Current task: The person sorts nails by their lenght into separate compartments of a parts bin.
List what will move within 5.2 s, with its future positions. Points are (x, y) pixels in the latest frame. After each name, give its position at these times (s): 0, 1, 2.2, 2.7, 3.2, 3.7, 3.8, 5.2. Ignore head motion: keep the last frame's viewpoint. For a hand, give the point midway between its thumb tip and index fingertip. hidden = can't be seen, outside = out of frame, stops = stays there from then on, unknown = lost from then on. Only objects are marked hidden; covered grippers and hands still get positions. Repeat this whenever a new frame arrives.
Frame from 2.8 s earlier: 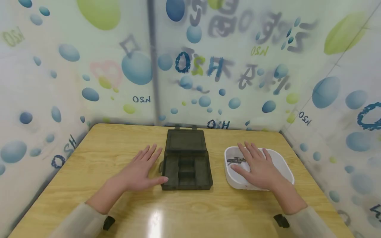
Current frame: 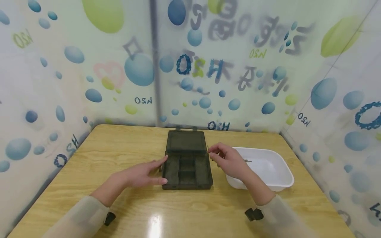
long steel nail: (208, 151) (175, 167) (176, 177) stops
right hand: (206, 154) (171, 168) (202, 157) (228, 154) (233, 163) stops

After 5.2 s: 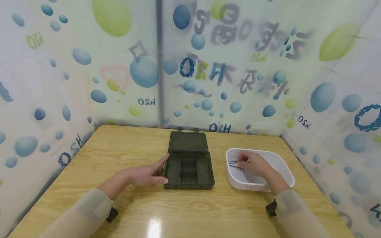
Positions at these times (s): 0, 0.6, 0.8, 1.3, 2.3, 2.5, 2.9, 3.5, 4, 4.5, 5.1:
long steel nail: (235, 163) (225, 151) (217, 158) (196, 161) (183, 162) (181, 165) (180, 164) (178, 163) (180, 177) stops
right hand: (235, 164) (222, 153) (212, 154) (192, 157) (179, 160) (178, 161) (176, 164) (175, 164) (197, 154) (232, 162) (234, 168)

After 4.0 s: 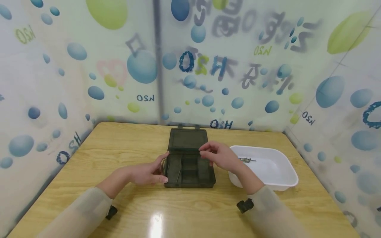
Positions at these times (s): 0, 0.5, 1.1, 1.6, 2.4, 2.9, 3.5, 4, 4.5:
long steel nail: hidden hidden hidden hidden hidden hidden (242, 157) (223, 150) (193, 157)
right hand: (197, 153) (233, 160) (235, 166) (237, 167) (237, 167) (236, 167) (238, 159) (219, 153) (189, 157)

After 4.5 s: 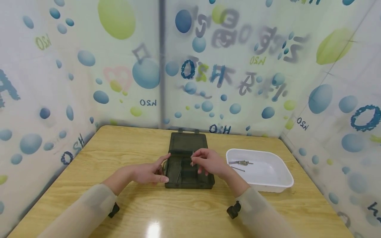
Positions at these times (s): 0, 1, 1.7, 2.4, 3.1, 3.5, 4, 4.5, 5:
long steel nail: (193, 159) (181, 163) (175, 173) stops
right hand: (189, 159) (177, 164) (177, 164) (212, 156) (237, 167) (236, 171) (236, 172) stops

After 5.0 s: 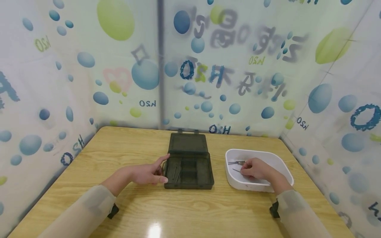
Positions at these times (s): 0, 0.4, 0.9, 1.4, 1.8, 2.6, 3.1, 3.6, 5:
long steel nail: (238, 171) (240, 167) (236, 157) (220, 153) (203, 154) (181, 164) (177, 170) (177, 175) (177, 175)
right hand: (238, 173) (238, 170) (232, 157) (217, 155) (200, 156) (177, 165) (176, 167) (191, 162) (230, 165)

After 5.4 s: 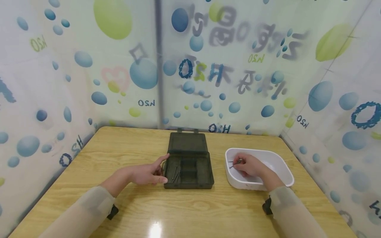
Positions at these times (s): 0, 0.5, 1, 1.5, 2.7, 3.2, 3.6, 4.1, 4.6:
long steel nail: (234, 165) (234, 166) (234, 166) (239, 160) (205, 154) (187, 158) (178, 165) (174, 178) (174, 178)
right hand: (231, 166) (231, 166) (231, 166) (233, 162) (202, 153) (184, 156) (175, 163) (178, 163) (213, 153)

